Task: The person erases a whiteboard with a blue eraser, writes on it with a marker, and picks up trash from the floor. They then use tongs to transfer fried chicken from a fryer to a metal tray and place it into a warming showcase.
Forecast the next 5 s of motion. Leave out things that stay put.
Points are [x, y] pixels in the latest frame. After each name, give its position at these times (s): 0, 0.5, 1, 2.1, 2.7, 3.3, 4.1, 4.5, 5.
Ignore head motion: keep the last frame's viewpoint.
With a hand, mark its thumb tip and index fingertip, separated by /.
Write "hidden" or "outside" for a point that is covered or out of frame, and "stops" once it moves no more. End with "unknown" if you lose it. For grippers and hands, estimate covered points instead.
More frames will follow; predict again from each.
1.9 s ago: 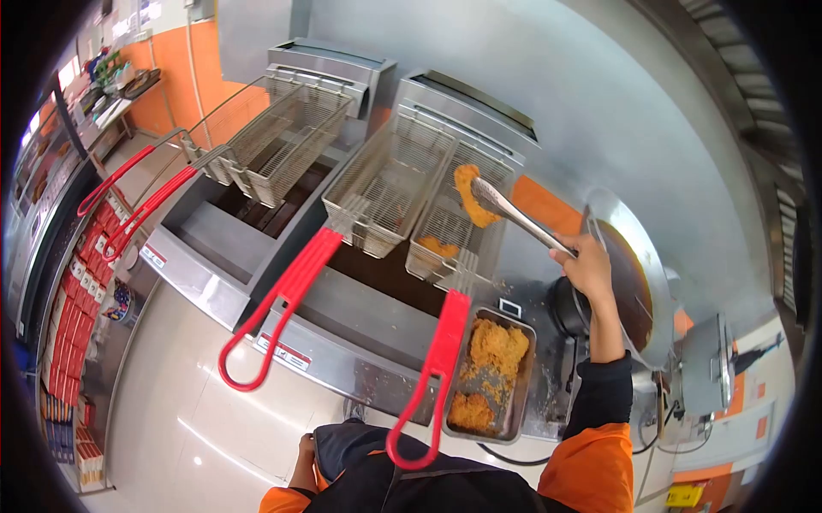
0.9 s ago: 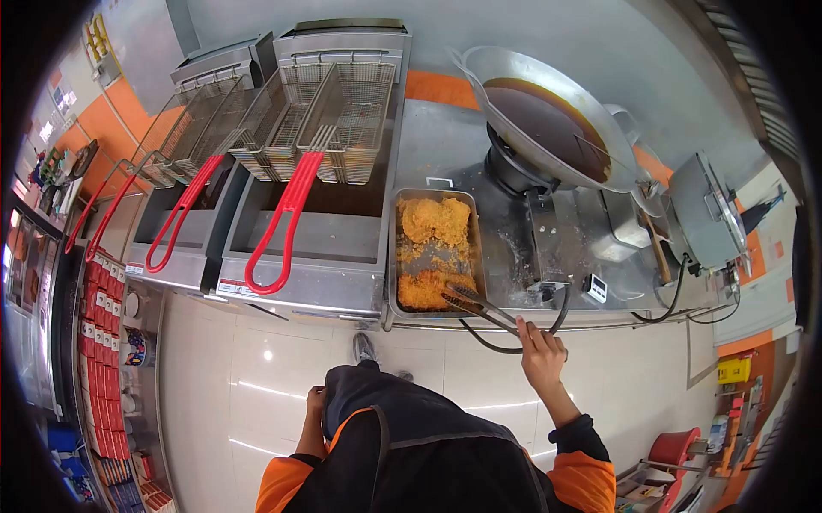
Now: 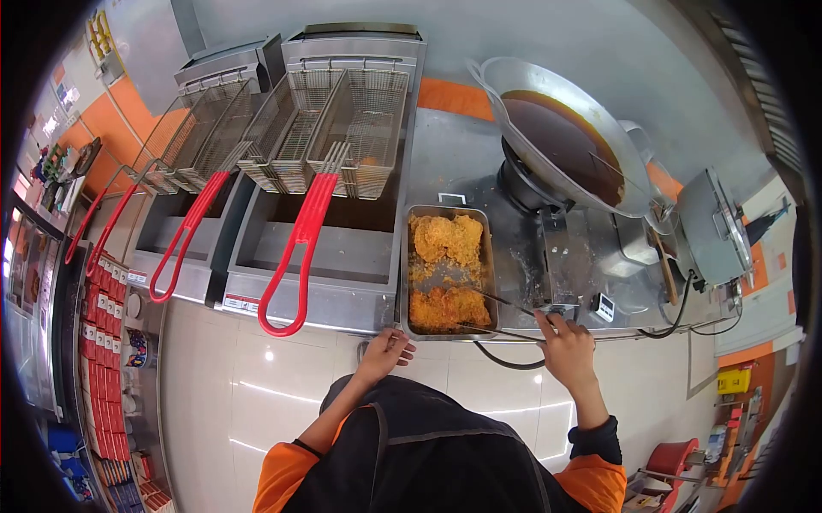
metal tongs: [498, 317] [519, 299] [546, 290] [491, 294] [495, 275] [379, 109] [363, 136] [364, 130] [383, 108]
fried chicken piece: [369, 163] [369, 163] [369, 163] [369, 163] [369, 163] [369, 163] [363, 157] [365, 149] [367, 106]
left hand: [405, 336]/[406, 340] [408, 334]/[406, 339] [409, 337]/[411, 339] [410, 340]/[410, 339] [406, 338]/[410, 341] [391, 338]/[402, 332] [381, 339]/[397, 328] [379, 341]/[397, 331] [373, 342]/[388, 337]
right hand: [545, 342]/[541, 316] [569, 301]/[548, 282] [596, 300]/[579, 272] [506, 312]/[524, 313] [516, 305]/[529, 301] [425, 106]/[414, 87] [392, 125]/[385, 115] [399, 126]/[388, 113] [422, 122]/[425, 110]

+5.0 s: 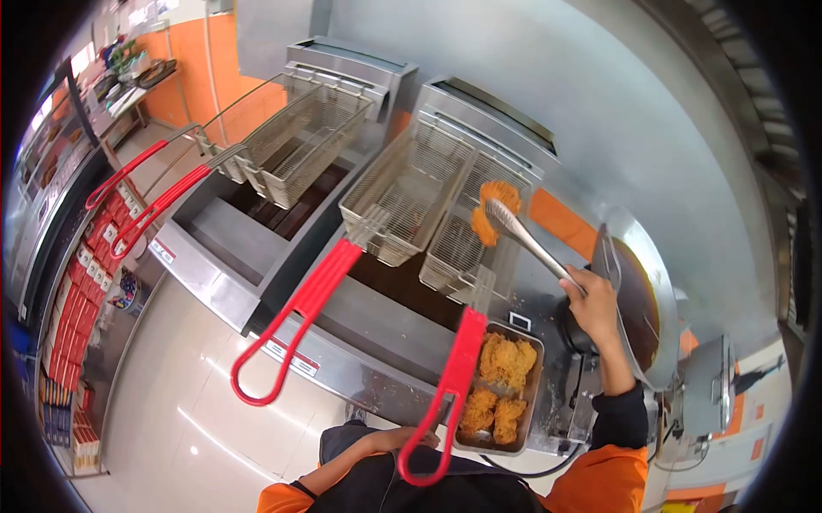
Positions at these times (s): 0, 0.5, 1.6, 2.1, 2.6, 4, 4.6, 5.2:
metal tongs: [533, 246] [558, 426] [546, 482] [526, 469] [513, 459] [549, 411] [555, 394] outside
rectangular metal tray: [500, 389] [500, 389] [500, 389] [500, 389] [500, 389] [500, 389] [502, 397] outside
fried chicken piece: [495, 210] [526, 396] [514, 414] [511, 411] [510, 404] [504, 412] stops
left hand: [427, 447]/[438, 443] [441, 460]/[439, 454] [451, 460]/[449, 456] [448, 458]/[447, 453] [409, 463]/[411, 458] [445, 443]/[444, 435] [463, 413]/[455, 420] outside
right hand: [565, 284]/[569, 269] [580, 450]/[580, 440] [547, 509]/[538, 505] [527, 492]/[520, 491] [501, 492]/[507, 483] [572, 437]/[577, 425] [537, 423]/[536, 424] outside

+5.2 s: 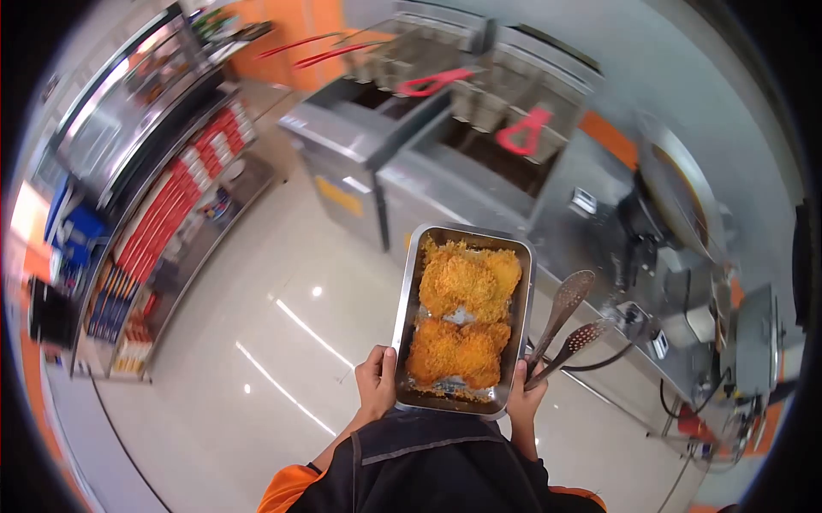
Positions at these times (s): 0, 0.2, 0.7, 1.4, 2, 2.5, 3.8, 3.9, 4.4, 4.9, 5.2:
metal tongs: [557, 333] [452, 317] [244, 164] [181, 30] [187, 12] [202, 4] [236, 68] [231, 86] [231, 153] [222, 114] [192, 73]
rectangular metal tray: [462, 319] [354, 340] [199, 233] [155, 78] [170, 42] stops
sliding glass door with handle: hidden hidden [115, 134] [115, 134] [115, 134] [115, 134] [162, 84] [167, 80] [178, 76] [164, 89] [142, 110]
left hand: [390, 348]/[394, 360] [290, 379]/[302, 390] [164, 276]/[173, 282] [127, 94]/[129, 96] [149, 53]/[152, 54] [151, 51]/[153, 54] [180, 72]/[174, 65] [186, 68]/[181, 62] [199, 52]/[195, 50] [177, 68]/[174, 68] [156, 84]/[154, 86]
right hand: [521, 360]/[520, 360] [422, 361]/[424, 361] [233, 211]/[239, 208] [178, 55]/[179, 55] [187, 25]/[186, 27] [198, 17]/[201, 16] [224, 81]/[231, 80] [218, 98]/[225, 100] [219, 163]/[223, 170] [211, 125]/[218, 127] [195, 78]/[202, 70]

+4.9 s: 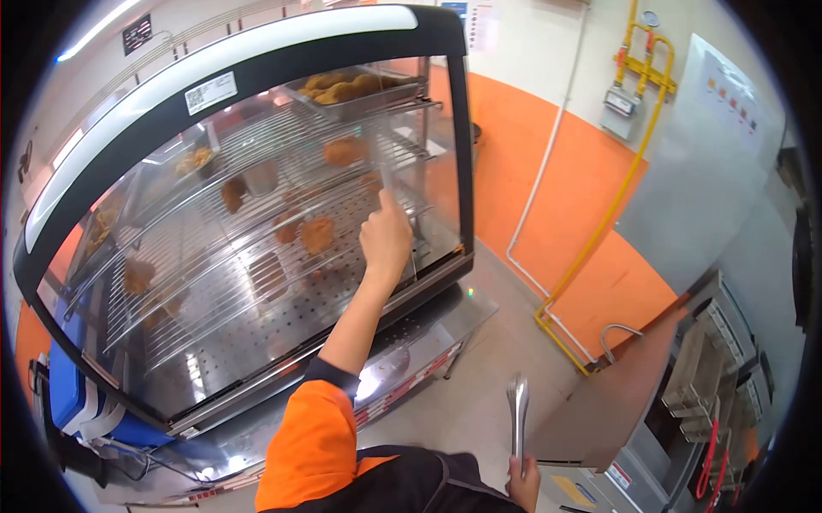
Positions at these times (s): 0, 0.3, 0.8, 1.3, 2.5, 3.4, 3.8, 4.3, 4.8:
metal tongs: [519, 423] [463, 276] [413, 190] [340, 195] [417, 225] [399, 228] [411, 235] [370, 248] [367, 224]
sliding glass door with handle: [321, 218] [251, 245] [202, 274] [214, 273] [225, 275] [215, 275] stops
dark fried chicken piece: [304, 189] [304, 189] [304, 189] [304, 189] [356, 201] [350, 190] [357, 196] stops
dark fried chicken piece: [317, 235] [317, 235] [317, 235] [317, 235] [317, 235] [317, 235] [317, 235] [317, 237] [316, 216]
left hand: [398, 208]/[388, 202] [325, 241]/[317, 246] [286, 261]/[282, 273] [285, 264]/[282, 273] stops
right hand: [512, 460]/[519, 460] [497, 330]/[514, 308] [440, 198]/[441, 174] [370, 203]/[370, 181] [435, 236]/[433, 242] [415, 227]/[403, 240] [437, 229]/[424, 251] [387, 248]/[387, 264] [390, 227]/[392, 238]

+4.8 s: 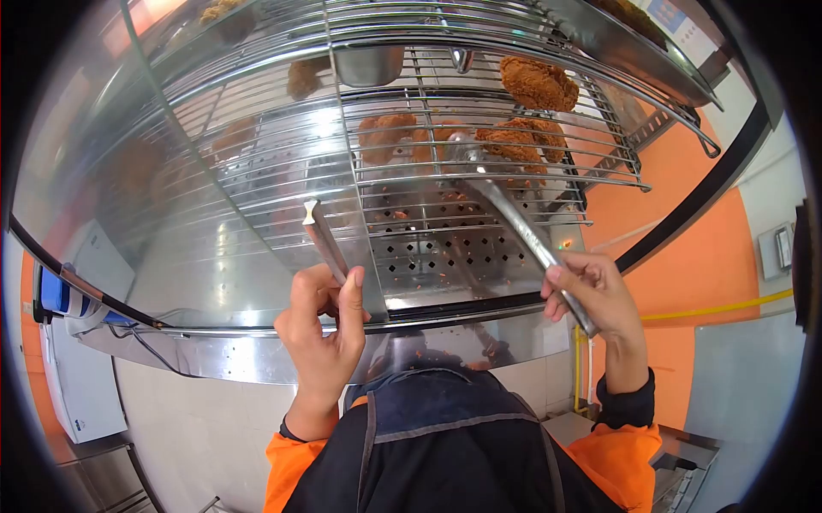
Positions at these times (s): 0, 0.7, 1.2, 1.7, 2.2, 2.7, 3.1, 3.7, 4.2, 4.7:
metal tongs: [520, 231] [492, 212] [420, 199] [479, 211] [540, 235] [505, 256] [538, 268] [551, 292] [549, 272] [574, 240]
sliding glass door with handle: [244, 173] [170, 193] [165, 166] [183, 167] [239, 175] [263, 169] [290, 164] [324, 167] [270, 165] [204, 161]
dark fried chicken piece: [439, 147] [455, 126] stops
dark fried chicken piece: [384, 135] [384, 135] [377, 132] [399, 160] [455, 172] [443, 166] [472, 205] [512, 214] [501, 195] [517, 186]
left hand: [356, 274]/[342, 277] [349, 281]/[332, 295] [352, 283]/[334, 290] [355, 285]/[335, 293] [350, 284]/[337, 292] [356, 281]/[340, 282] [357, 277]/[342, 282] [357, 279]/[340, 283] stops
right hand: [553, 267]/[543, 277] [543, 281]/[533, 266] [440, 248]/[458, 223] [514, 269]/[510, 249] [573, 310]/[573, 277] [541, 312]/[553, 269] [574, 316]/[553, 308] [577, 331]/[549, 319] [571, 330]/[577, 298] [639, 297]/[637, 264]

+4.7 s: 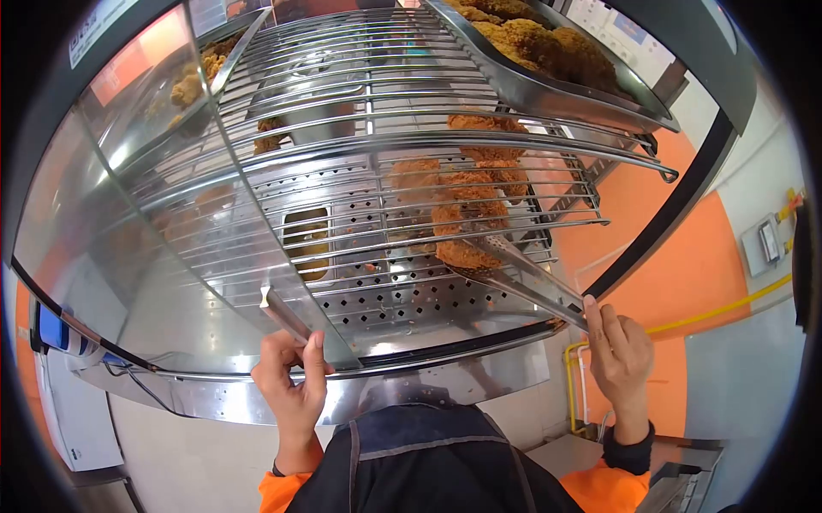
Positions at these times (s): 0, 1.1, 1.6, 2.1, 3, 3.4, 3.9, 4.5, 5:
metal tongs: [529, 282] [507, 285] [509, 275] [536, 297] [658, 345] [670, 333] [667, 398] outside outside
sliding glass door with handle: [186, 224] [189, 226] [196, 226] [244, 222] [434, 192] [476, 184] [457, 198] stops
left hand: [315, 336]/[304, 344] [315, 334]/[303, 343] [316, 337]/[304, 342] [337, 336]/[325, 340] [559, 346]/[556, 305] [586, 370]/[594, 294] [489, 472]/[517, 433] outside/[366, 507] outside
right hand: [601, 329]/[593, 299] [558, 330]/[565, 297] [550, 317]/[553, 283] [576, 348]/[584, 311] [637, 413]/[629, 370] [656, 396]/[646, 362] [653, 435]/[637, 413] outside outside

